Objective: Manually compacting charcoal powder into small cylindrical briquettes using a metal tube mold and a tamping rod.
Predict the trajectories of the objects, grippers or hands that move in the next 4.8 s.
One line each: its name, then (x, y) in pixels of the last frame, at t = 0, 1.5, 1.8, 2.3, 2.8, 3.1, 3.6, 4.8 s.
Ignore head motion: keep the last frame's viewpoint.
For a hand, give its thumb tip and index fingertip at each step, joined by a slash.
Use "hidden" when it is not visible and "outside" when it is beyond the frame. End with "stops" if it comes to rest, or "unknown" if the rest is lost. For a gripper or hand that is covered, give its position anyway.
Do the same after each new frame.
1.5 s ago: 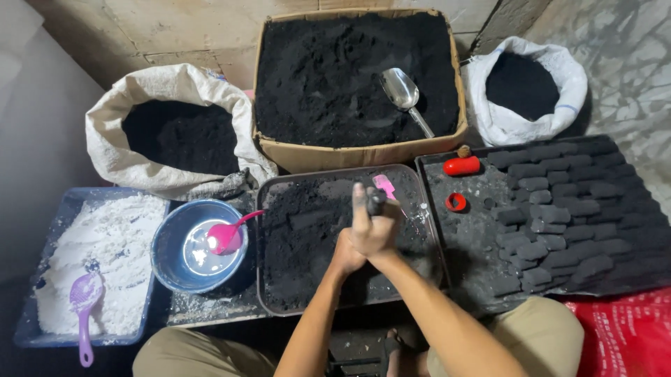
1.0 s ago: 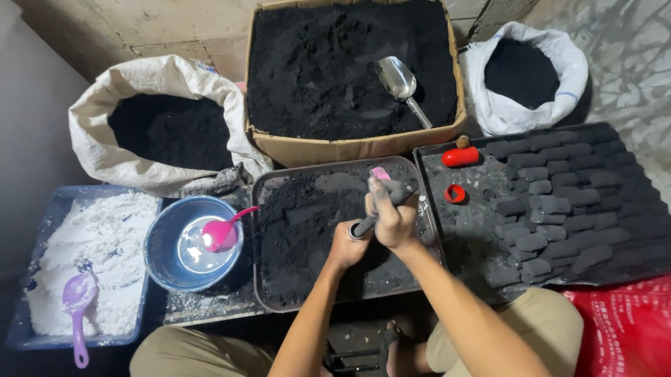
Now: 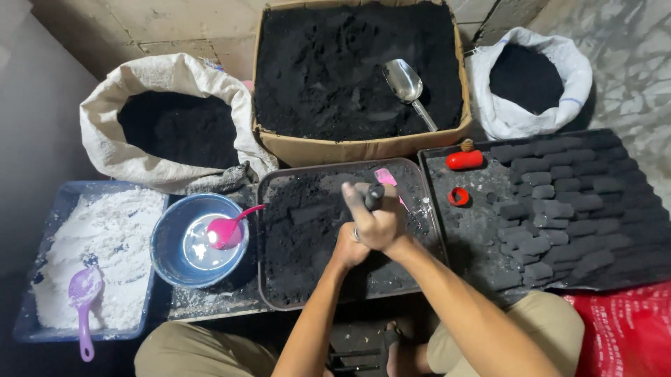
dark tamping rod: (370, 207) (382, 216) (370, 209) (365, 210) (378, 206) (378, 205) (380, 212) (367, 210)
right hand: (348, 188)/(355, 212) (373, 183)/(376, 221) (343, 198)/(358, 221) (338, 196)/(357, 224) (367, 173)/(365, 205) (358, 181)/(367, 204) (356, 183)/(365, 220) (339, 200)/(356, 222)

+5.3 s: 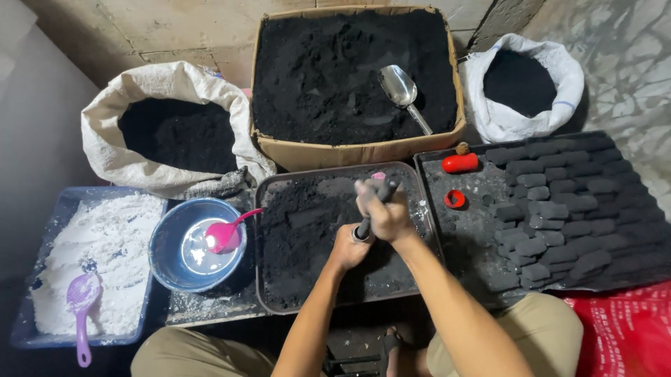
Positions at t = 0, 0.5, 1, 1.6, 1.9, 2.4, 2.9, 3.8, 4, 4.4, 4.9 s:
right hand: (358, 184)/(365, 214) (371, 175)/(372, 211) (371, 172)/(364, 213) (361, 178)/(376, 216) (369, 181)/(365, 215) (360, 182)/(356, 212) (342, 193)/(366, 220) (354, 201)/(368, 230) (352, 188)/(369, 219) (378, 181)/(376, 219) (337, 203)/(360, 224)

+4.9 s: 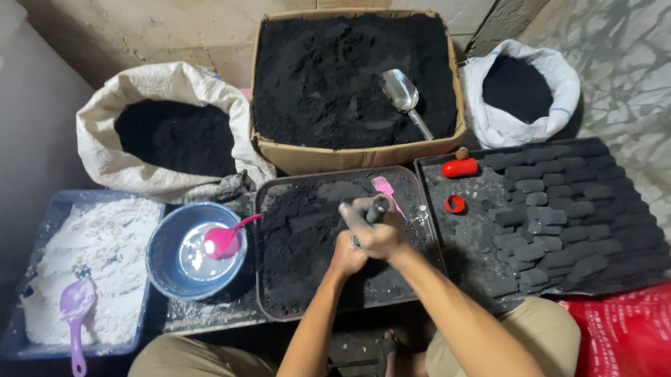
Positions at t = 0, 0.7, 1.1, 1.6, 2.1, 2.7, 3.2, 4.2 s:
right hand: (342, 211)/(366, 232) (358, 199)/(371, 234) (343, 213)/(358, 234) (356, 203)/(372, 230) (355, 203)/(365, 227) (356, 206)/(370, 236) (344, 210)/(369, 231) (350, 201)/(373, 225)

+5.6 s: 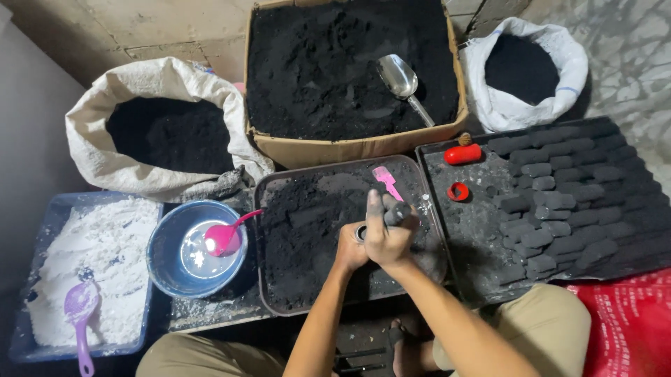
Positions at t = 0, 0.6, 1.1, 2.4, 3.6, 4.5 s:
right hand: (376, 193)/(377, 230) (357, 186)/(369, 219) (377, 186)/(379, 221) (402, 167)/(398, 208) (397, 169)/(382, 215) (373, 174)/(383, 214)

